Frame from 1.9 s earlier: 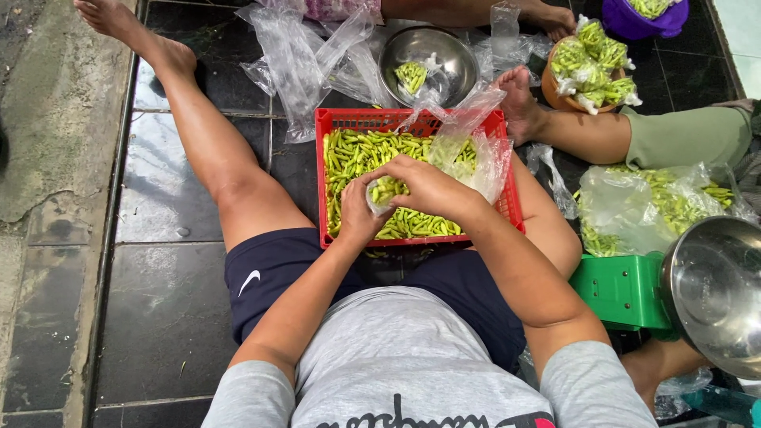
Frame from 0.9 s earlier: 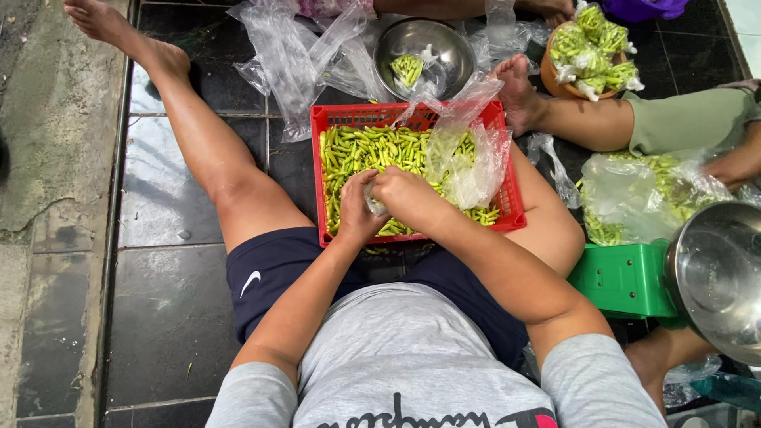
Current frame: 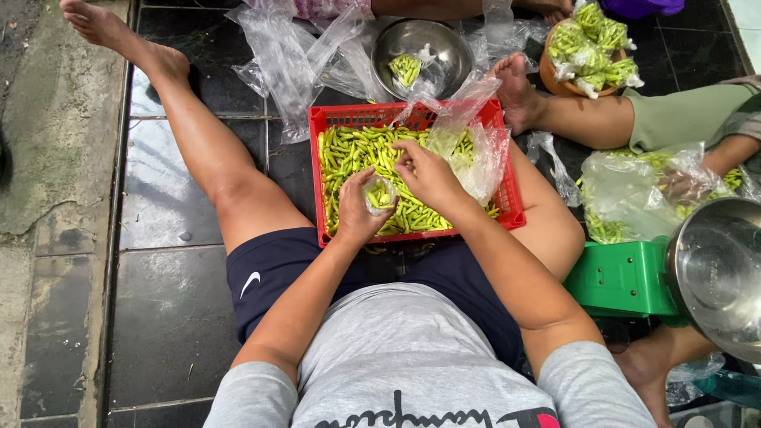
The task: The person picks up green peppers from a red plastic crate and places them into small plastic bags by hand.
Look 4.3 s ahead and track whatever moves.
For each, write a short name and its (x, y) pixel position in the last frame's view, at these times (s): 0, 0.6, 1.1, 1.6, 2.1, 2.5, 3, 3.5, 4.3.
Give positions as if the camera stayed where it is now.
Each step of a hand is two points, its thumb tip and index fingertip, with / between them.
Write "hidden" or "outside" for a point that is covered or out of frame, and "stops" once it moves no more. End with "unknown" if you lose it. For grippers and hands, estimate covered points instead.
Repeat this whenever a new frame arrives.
handful of green peppers: hidden hidden hidden (407, 174) (379, 177) (377, 179) hidden hidden hidden
right hand: (397, 170)/(392, 146) (397, 223)/(392, 206) (400, 216)/(404, 203) (406, 181)/(401, 169) (393, 186)/(379, 183) (384, 181)/(376, 183) (388, 188)/(370, 173) (402, 218)/(392, 196) (409, 212)/(401, 203)

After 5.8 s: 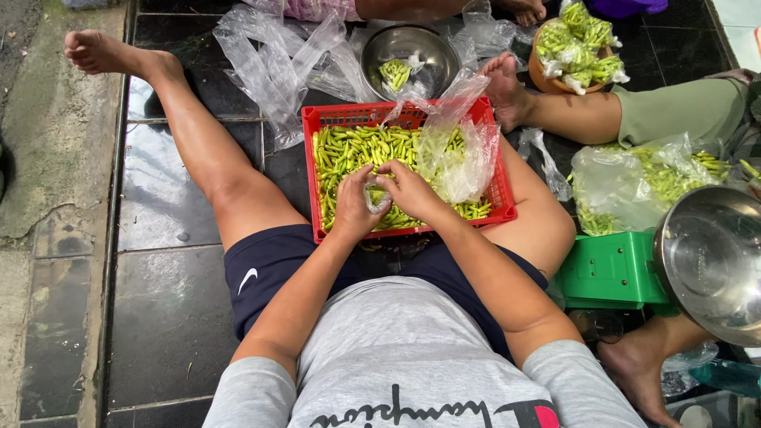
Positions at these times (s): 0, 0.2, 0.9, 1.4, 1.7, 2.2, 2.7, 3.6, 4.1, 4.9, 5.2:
small plastic bag of green peppers: (377, 197) (377, 197) (378, 194) (394, 180) (415, 203) (414, 228) (444, 229) (377, 188) (431, 253) (424, 267) (412, 259)
left hand: (387, 201)/(370, 165) (388, 202)/(372, 165) (377, 192)/(367, 163) (395, 200)/(385, 174) (410, 226)/(404, 181) (404, 245)/(402, 215) (410, 230)/(412, 234) (361, 200)/(375, 220) (411, 273)/(424, 241) (389, 240)/(369, 203) (384, 243)/(362, 198)
right hand: (376, 181)/(377, 175) (380, 193)/(382, 180) (388, 181)/(391, 171) (422, 142)/(424, 135) (409, 199)/(405, 179) (585, 149)/(573, 143) (440, 186)/(435, 198) (417, 198)/(397, 207) (392, 231)/(388, 234) (417, 248)/(403, 241) (419, 251)/(407, 230)

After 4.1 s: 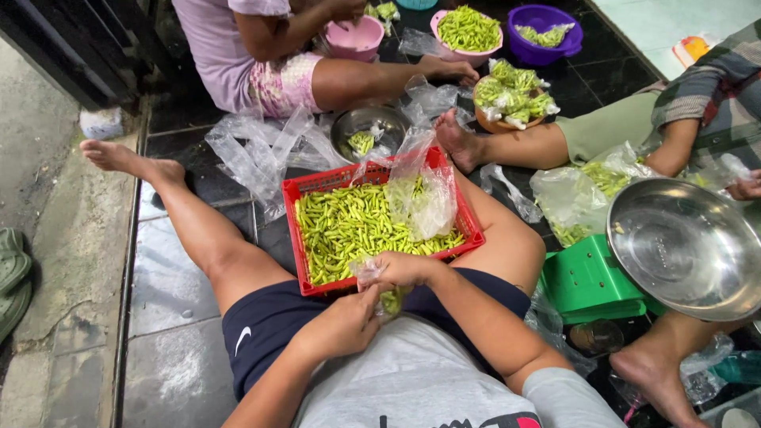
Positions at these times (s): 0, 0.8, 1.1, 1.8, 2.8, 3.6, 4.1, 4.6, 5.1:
small plastic bag of green peppers: (388, 297) (375, 308) (356, 301) (370, 299) (396, 308) (363, 127) (352, 131) stops
small clear plastic bag: hidden hidden hidden hidden hidden hidden (374, 113) (343, 186) (355, 245)
left hand: (379, 321)/(387, 289) (355, 293)/(336, 263) (347, 296)/(324, 259) (371, 298)/(366, 276) (389, 306)/(391, 291) (367, 160)/(370, 146) (358, 124)/(361, 123) (308, 178)/(298, 171) (315, 243)/(313, 235)
right hand: (362, 285)/(360, 289) (378, 296)/(359, 290) (377, 298)/(356, 279) (375, 293)/(380, 292) (400, 317)/(382, 274) (537, 300)/(553, 287) (555, 360)/(570, 363) (568, 367)/(568, 390) (570, 349)/(610, 364)

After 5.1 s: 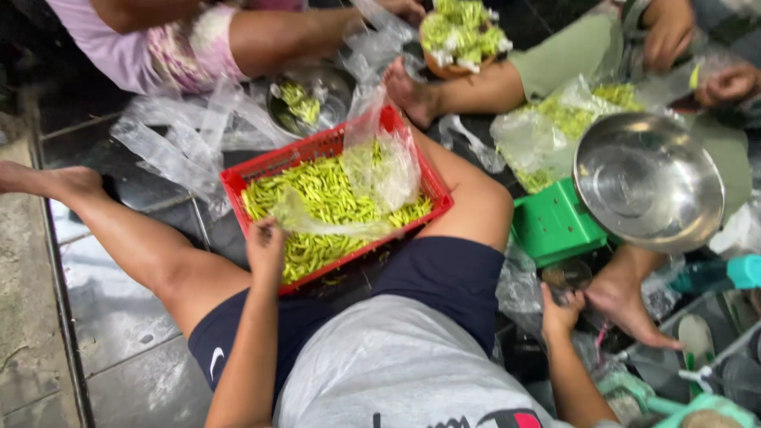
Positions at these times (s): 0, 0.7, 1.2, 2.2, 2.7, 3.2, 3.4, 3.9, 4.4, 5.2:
small clear plastic bag: (321, 222) (348, 233) (348, 234) (349, 234) (355, 229) (348, 232) (348, 235) (346, 238) (343, 236) (321, 212)
drinking glass with brown drink: (566, 277) (557, 265) (515, 236) hidden outside (400, 365) (412, 334) (561, 257) (585, 262) (559, 273)
left hand: (277, 227)/(272, 220) (322, 247)/(322, 236) (324, 249)/(325, 237) (322, 248)/(325, 237) (323, 246)/(325, 234) (322, 246)/(325, 236) (322, 244)/(325, 235) (320, 241)/(323, 232) (318, 240)/(322, 230) (290, 225)/(284, 213)
right hand: (545, 283)/(580, 289) (535, 266)/(564, 258) (474, 256)/(508, 209) outside/(431, 413) unknown

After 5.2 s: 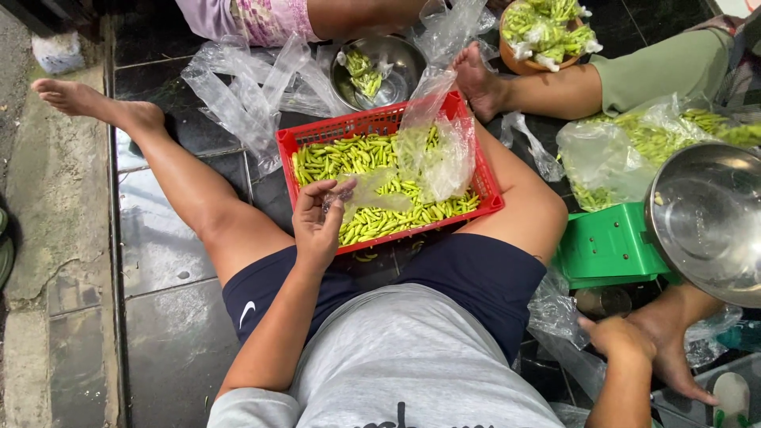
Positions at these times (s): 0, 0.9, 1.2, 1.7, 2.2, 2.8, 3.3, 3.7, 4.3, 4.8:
small clear plastic bag: (371, 193) (407, 226) (389, 220) (393, 229) (391, 234) (414, 235) (405, 229) (397, 223) (382, 219) (350, 182)
left hand: (338, 200)/(335, 187) (403, 240)/(391, 231) (387, 235)/(386, 237) (378, 231)/(376, 228) (384, 239)/(378, 230) (400, 258)/(386, 230) (347, 197)/(357, 197) (347, 195)/(339, 193) (382, 236)/(382, 198) (344, 187)/(339, 179)
right hand: (579, 318)/(609, 332) (398, 226)/(395, 218) (407, 223)/(405, 219) (412, 230)/(405, 228) (402, 251)/(402, 224) (424, 221)/(416, 215) (432, 230)/(420, 229) (420, 232)/(399, 233) (382, 252)/(397, 201) (377, 194)/(383, 167)

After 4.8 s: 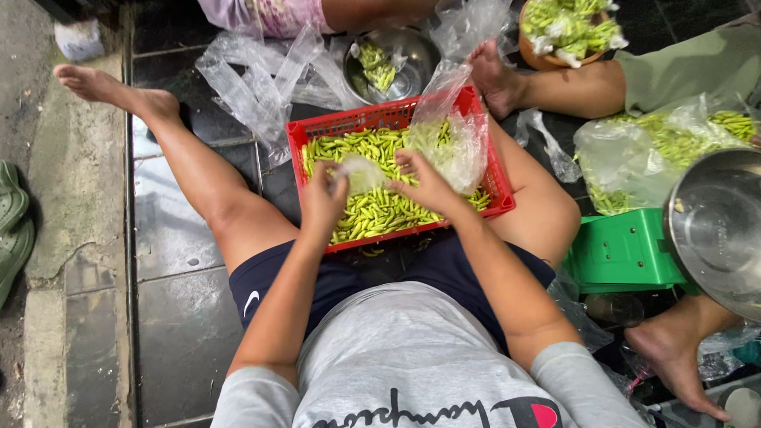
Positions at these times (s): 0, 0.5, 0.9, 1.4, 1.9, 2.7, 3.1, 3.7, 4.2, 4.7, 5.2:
small clear plastic bag: (359, 176) (331, 176) (344, 179) (350, 180) (357, 187) (358, 194) (354, 190) (353, 187) stops
handful of green peppers: hidden hidden hidden (363, 176) (353, 179) (338, 184) hidden hidden hidden hidden hidden
left hand: (352, 181)/(348, 173) (326, 175)/(325, 172) (336, 183)/(330, 184) (345, 183)/(339, 177) (348, 186)/(347, 178) (352, 185)/(353, 180) (349, 185)/(349, 179) (351, 185)/(353, 176) (349, 182)/(345, 171) (356, 190)/(346, 171) (344, 185)/(336, 170)
right hand: (385, 189)/(393, 162) (360, 208)/(356, 173) (381, 204)/(374, 195) (363, 185)/(358, 165) (369, 190)/(352, 189) (345, 189)/(344, 178) (362, 175)/(359, 170) (352, 190)/(353, 184) (369, 181)/(371, 176) (372, 174)/(372, 169) (379, 212)/(383, 184)

